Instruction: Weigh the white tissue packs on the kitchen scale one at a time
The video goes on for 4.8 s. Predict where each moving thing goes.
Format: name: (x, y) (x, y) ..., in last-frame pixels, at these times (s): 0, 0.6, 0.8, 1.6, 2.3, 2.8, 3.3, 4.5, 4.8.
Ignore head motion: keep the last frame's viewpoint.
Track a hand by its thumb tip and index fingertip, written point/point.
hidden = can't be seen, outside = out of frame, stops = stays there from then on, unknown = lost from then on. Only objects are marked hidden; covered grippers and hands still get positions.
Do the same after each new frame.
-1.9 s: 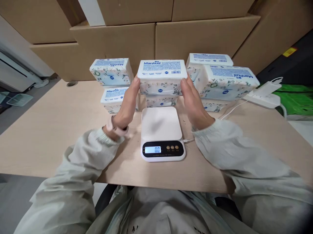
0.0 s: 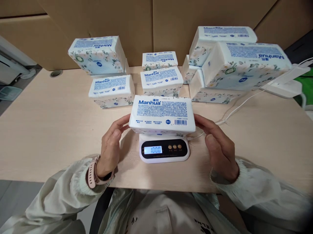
white Manhua tissue pack: (162, 116) (162, 116) (162, 116) (162, 109) (93, 72) (96, 71) stops
white Manhua tissue pack: (162, 82) (162, 82) (162, 82) (162, 82) (162, 82) (162, 82) (162, 72) (165, 109) (165, 109)
left hand: (119, 126)/(131, 115) (117, 126)/(130, 115) (117, 126)/(129, 115) (133, 140)/(142, 115) (102, 90)/(72, 68) (139, 95)/(142, 81) unknown
right hand: (201, 137)/(197, 115) (204, 135)/(197, 116) (204, 136)/(197, 116) (190, 141)/(193, 104) (115, 85)/(113, 63) (184, 86)/(183, 71) (193, 96)/(182, 71) (205, 125)/(198, 111) (211, 124)/(200, 112)

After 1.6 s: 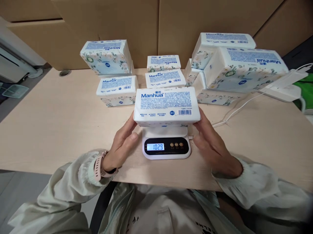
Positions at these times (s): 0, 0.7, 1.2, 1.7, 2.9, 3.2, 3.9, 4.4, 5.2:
white Manhua tissue pack: (166, 107) (103, 71) (106, 71) stops
white Manhua tissue pack: (165, 80) (165, 80) (165, 80) (168, 73) (169, 107) stops
left hand: (139, 134)/(147, 112) (109, 89)/(84, 68) (145, 93)/(148, 81) unknown
right hand: (191, 137)/(195, 102) (123, 84)/(121, 64) (187, 87)/(185, 73) (195, 95)/(186, 72) (206, 123)/(200, 110) (212, 123)/(201, 111) (217, 124)/(203, 121) stops

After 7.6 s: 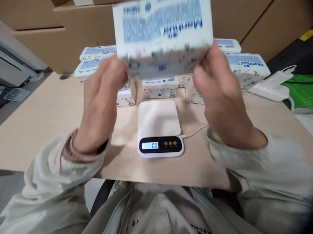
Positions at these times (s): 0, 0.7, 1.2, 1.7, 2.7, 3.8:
white Manhua tissue pack: (163, 36) (159, 113) stops
left hand: (125, 54)/(143, 60) (116, 116)/(127, 105) (118, 116)/(127, 110) (115, 116)/(126, 111) (113, 122)/(122, 122) (116, 121)/(123, 123)
right hand: (194, 73)/(185, 27) (202, 124)/(197, 112) (202, 127)/(193, 117) (209, 125)/(195, 116) (201, 135)/(195, 121) (199, 134)/(193, 121)

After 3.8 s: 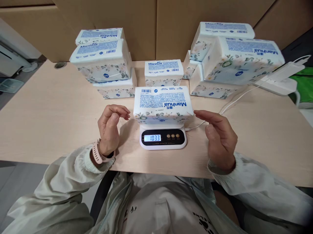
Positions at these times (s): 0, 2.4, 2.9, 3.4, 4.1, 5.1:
white Manhua tissue pack: (242, 61) (199, 75) (165, 100) stops
right hand: (205, 126)/(200, 113) (228, 101)/(242, 64) (200, 116)/(207, 92) (206, 115)/(212, 92) (207, 115)/(212, 94) (211, 116)/(213, 95)

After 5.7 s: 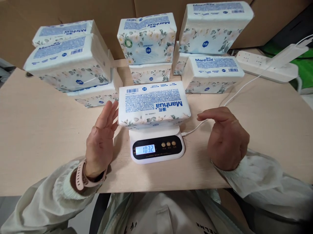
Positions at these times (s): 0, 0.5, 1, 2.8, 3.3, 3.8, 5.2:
white Manhua tissue pack: (154, 105) (154, 105) (154, 105) (81, 120) (75, 119) stops
white Manhua tissue pack: (213, 74) (213, 74) (213, 74) (213, 74) (213, 74) (196, 71) (155, 107)
left hand: (86, 126)/(111, 102) (88, 125)/(111, 102) (87, 126)/(111, 103) (59, 127)/(62, 119) (168, 44)/(187, 56) (135, 96)/(165, 74) unknown

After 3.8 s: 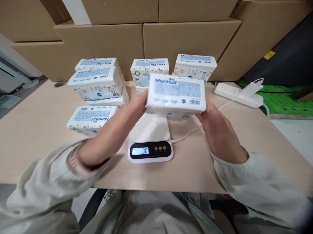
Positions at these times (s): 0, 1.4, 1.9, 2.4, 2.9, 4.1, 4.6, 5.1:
white Manhua tissue pack: (176, 95) (152, 117) (152, 117) (152, 117) (152, 116) (77, 106) stops
white Manhua tissue pack: (195, 66) (195, 66) (195, 66) (195, 66) (195, 66) (195, 66) (195, 66) (206, 67)
right hand: (205, 106)/(194, 89) (190, 125)/(180, 115) (193, 123)/(180, 115) (193, 124)/(180, 116) (193, 125)/(180, 116) (164, 101)/(153, 96) (233, 58)/(216, 61) (227, 81)/(209, 68)

